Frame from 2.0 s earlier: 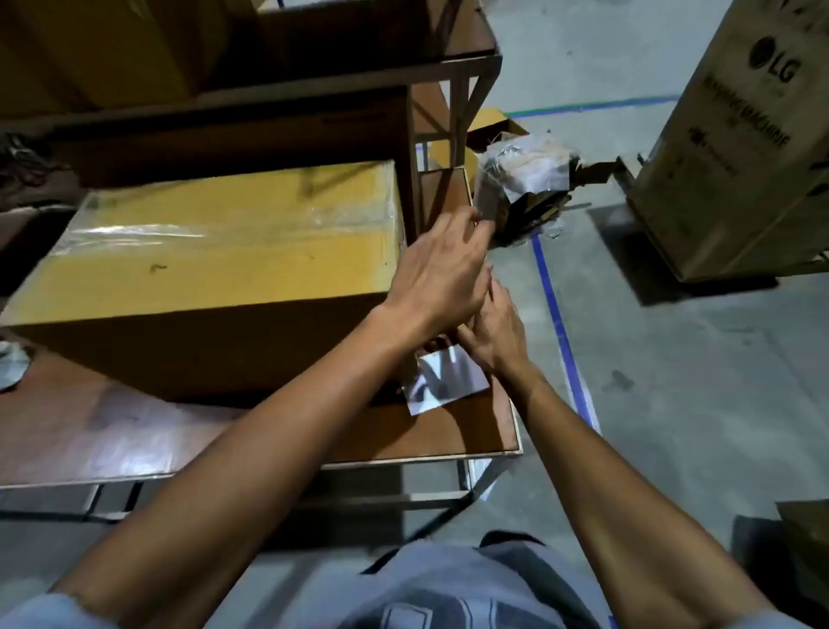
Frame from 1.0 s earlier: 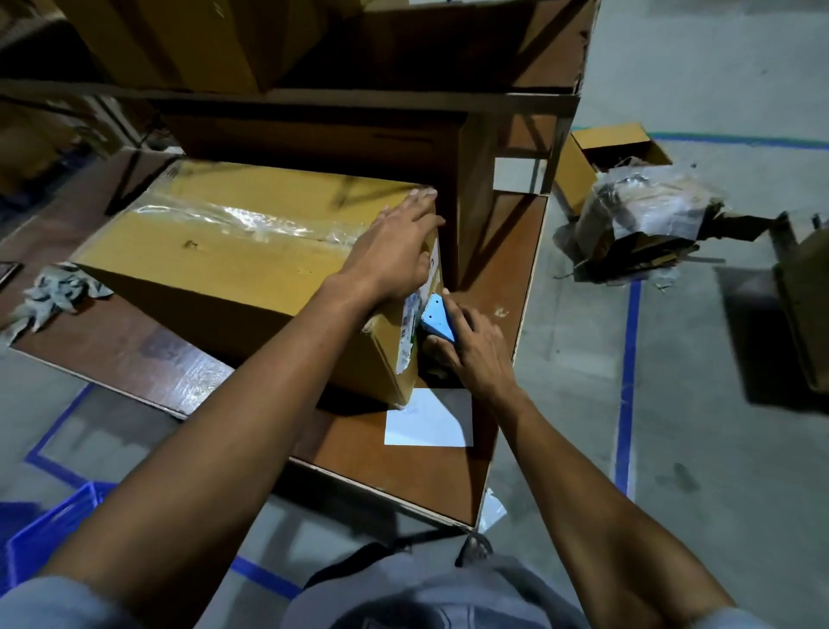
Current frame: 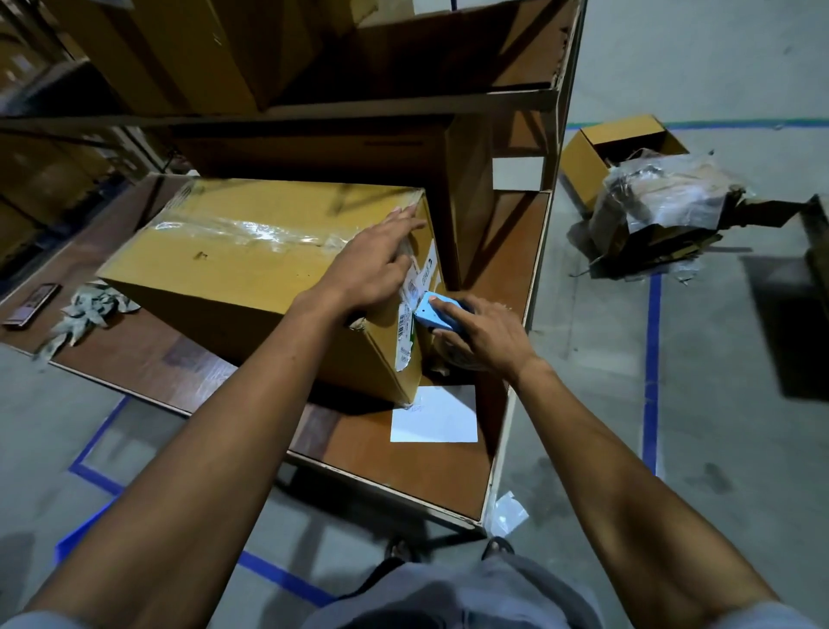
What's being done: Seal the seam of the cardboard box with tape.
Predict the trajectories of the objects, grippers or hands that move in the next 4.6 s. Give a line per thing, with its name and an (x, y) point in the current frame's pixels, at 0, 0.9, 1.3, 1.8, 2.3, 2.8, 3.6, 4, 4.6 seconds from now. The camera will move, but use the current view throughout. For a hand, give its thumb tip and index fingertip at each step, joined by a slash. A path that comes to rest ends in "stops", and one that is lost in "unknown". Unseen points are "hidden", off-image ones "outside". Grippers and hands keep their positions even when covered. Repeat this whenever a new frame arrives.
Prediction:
blue tape dispenser with clear tape roll: (440, 326) (441, 330) (438, 331) (435, 329) (437, 338) (433, 303) (450, 342) (446, 364) (397, 462)
left hand: (402, 258)/(423, 217) (406, 268)/(407, 201) (407, 266)/(406, 200) (406, 263)/(405, 199) (404, 265)/(404, 204) (401, 255)/(400, 194) (406, 257)/(404, 198) (390, 241)/(405, 203) (377, 381)/(401, 357)
right hand: (437, 330)/(436, 296) (434, 329)/(432, 295) (438, 338)/(435, 302) (438, 343)/(427, 306) (433, 336)/(426, 308) (433, 314)/(420, 285) (449, 341)/(448, 303) (449, 353)/(448, 314) (429, 408)/(442, 377)

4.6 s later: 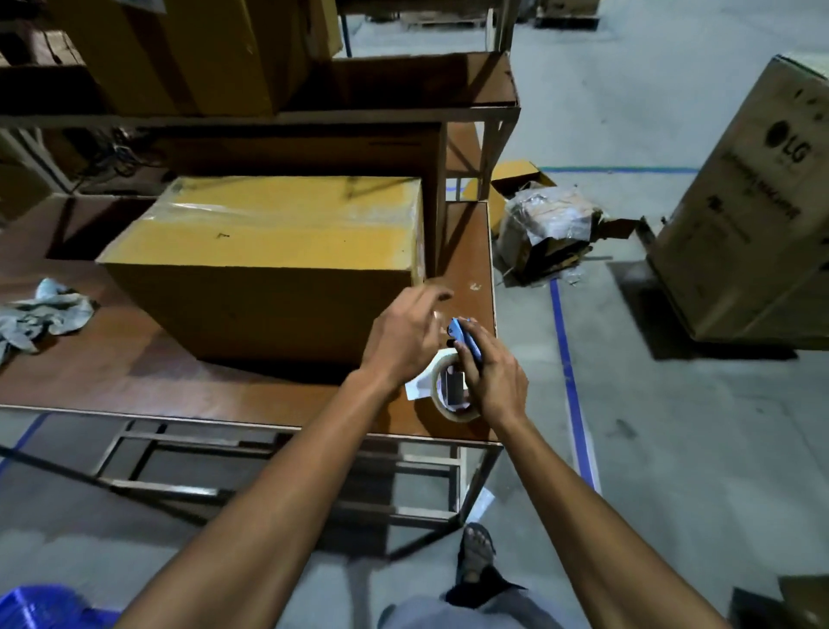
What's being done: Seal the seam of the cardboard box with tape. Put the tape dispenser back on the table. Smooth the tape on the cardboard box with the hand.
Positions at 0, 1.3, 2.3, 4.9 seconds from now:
blue tape dispenser with clear tape roll: (457, 374) (445, 378) stops
left hand: (430, 314)/(446, 293) (442, 395)/(440, 343) (450, 227)/(427, 197) (406, 224)/(394, 210)
right hand: (462, 342)/(466, 318) (503, 361)/(489, 382) (439, 253)/(439, 234) (416, 237)/(416, 233)

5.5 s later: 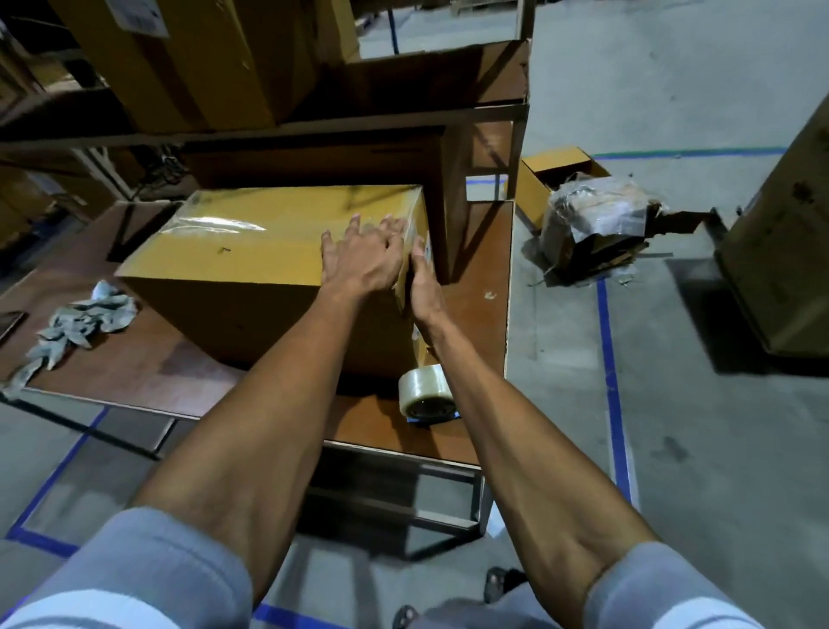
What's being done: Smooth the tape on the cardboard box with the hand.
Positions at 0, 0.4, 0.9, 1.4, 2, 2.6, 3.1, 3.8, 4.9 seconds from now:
left hand: (396, 234)/(394, 215) (401, 229)/(389, 209) (389, 230)/(369, 243) (388, 229)/(379, 248) (392, 238)/(387, 222) (398, 234)/(396, 210) (385, 228)/(371, 216) (390, 231)/(381, 219) (383, 226)/(362, 221)
right hand: (411, 244)/(410, 239) (418, 233)/(419, 228) (414, 278)/(421, 268) (416, 282)/(420, 265) (411, 269)/(417, 247) (413, 231)/(413, 211) (417, 259)/(419, 243) (415, 250)/(414, 224) (426, 251)/(416, 256)

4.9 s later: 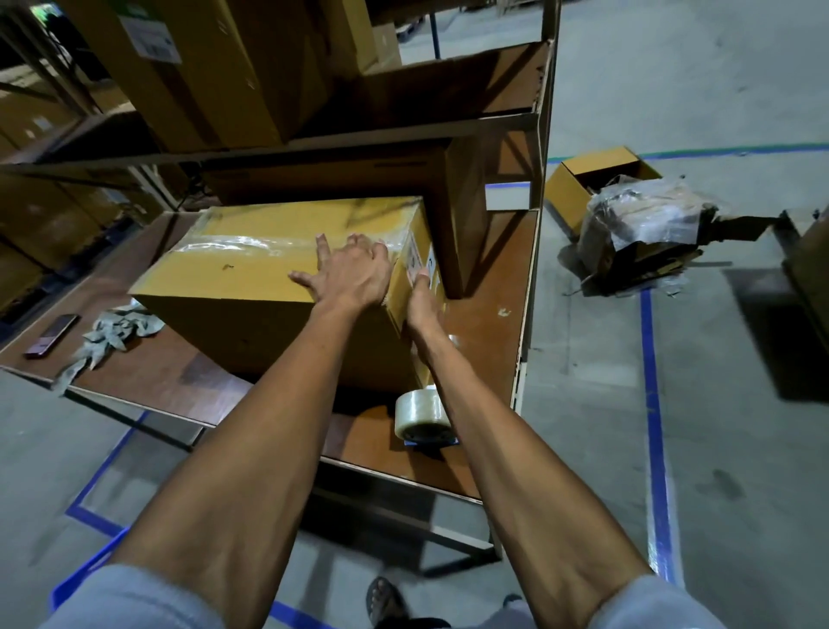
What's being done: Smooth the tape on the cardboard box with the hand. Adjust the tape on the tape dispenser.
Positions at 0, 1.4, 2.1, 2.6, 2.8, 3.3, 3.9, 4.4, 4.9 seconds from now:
blue tape dispenser with clear tape roll: (424, 416) (424, 416) (415, 436) (419, 435) (421, 434) (430, 434) (427, 433) (423, 433) (415, 432)
left hand: (377, 243)/(362, 236) (420, 378)/(425, 333) (408, 439)/(407, 384) (411, 436)/(415, 385) (416, 434)/(416, 384) (438, 424)/(433, 390) (433, 421)/(423, 384) (426, 416)/(413, 382) (434, 449)/(409, 385)
right hand: (425, 269)/(419, 272) (471, 354)/(464, 352) (476, 430)/(478, 432) (475, 432)/(475, 442) (478, 435)/(475, 442) (485, 433)/(481, 439) (493, 440)/(487, 445) (490, 443)/(486, 444) (481, 430)/(475, 432)

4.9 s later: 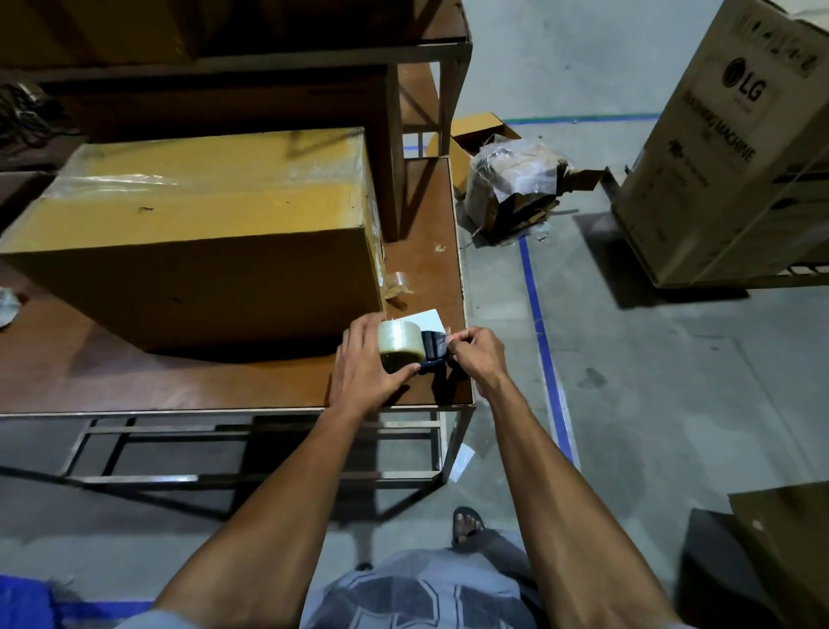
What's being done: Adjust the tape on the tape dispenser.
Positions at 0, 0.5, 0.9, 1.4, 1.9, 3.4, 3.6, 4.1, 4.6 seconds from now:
left hand: (416, 368)/(381, 316) (432, 360)/(411, 326) (435, 359)/(415, 327) (427, 361)/(411, 312) (409, 366)/(361, 324) (372, 316)/(386, 327) (382, 319)/(384, 328) (386, 324)/(380, 327) (370, 317)/(376, 325)
right hand: (452, 346)/(447, 347) (440, 337)/(438, 343) (434, 331)/(436, 349) (439, 340)/(438, 346) (441, 346)/(442, 353) (461, 342)/(462, 338) (461, 333)/(454, 336) (456, 335)/(466, 341) (457, 335)/(461, 338)

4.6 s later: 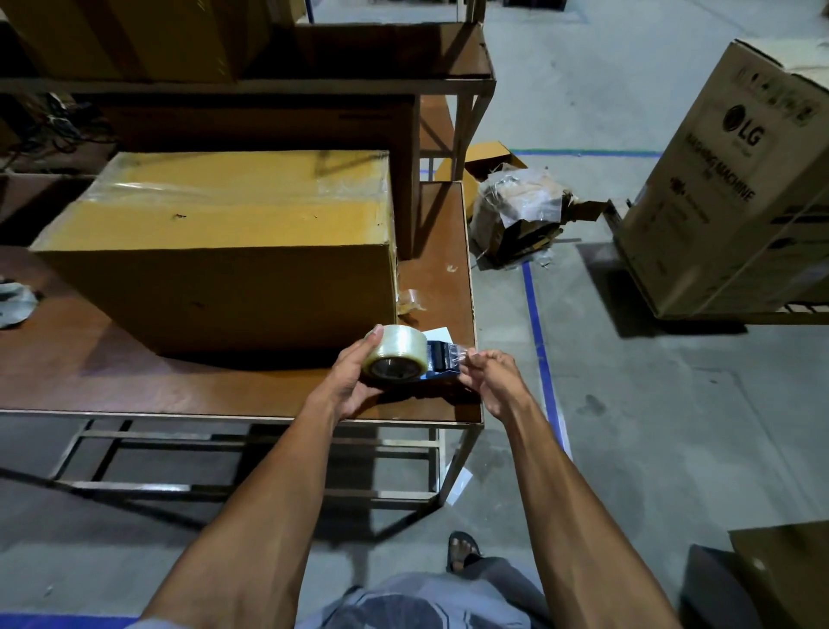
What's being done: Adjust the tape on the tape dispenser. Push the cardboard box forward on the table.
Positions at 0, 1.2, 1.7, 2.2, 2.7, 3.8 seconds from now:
blue tape dispenser with clear tape roll: (408, 354) (398, 362) (388, 358) (383, 371) stops
left hand: (387, 332)/(390, 340) (373, 330)/(358, 335) (361, 352)/(354, 347) (352, 368)/(340, 353) (257, 316)/(207, 282) (167, 310)/(133, 256)
right hand: (469, 354)/(472, 357) (457, 368)/(463, 356) (412, 388)/(411, 361) (402, 403)/(402, 375) (336, 309)/(343, 249) (328, 309)/(313, 229)

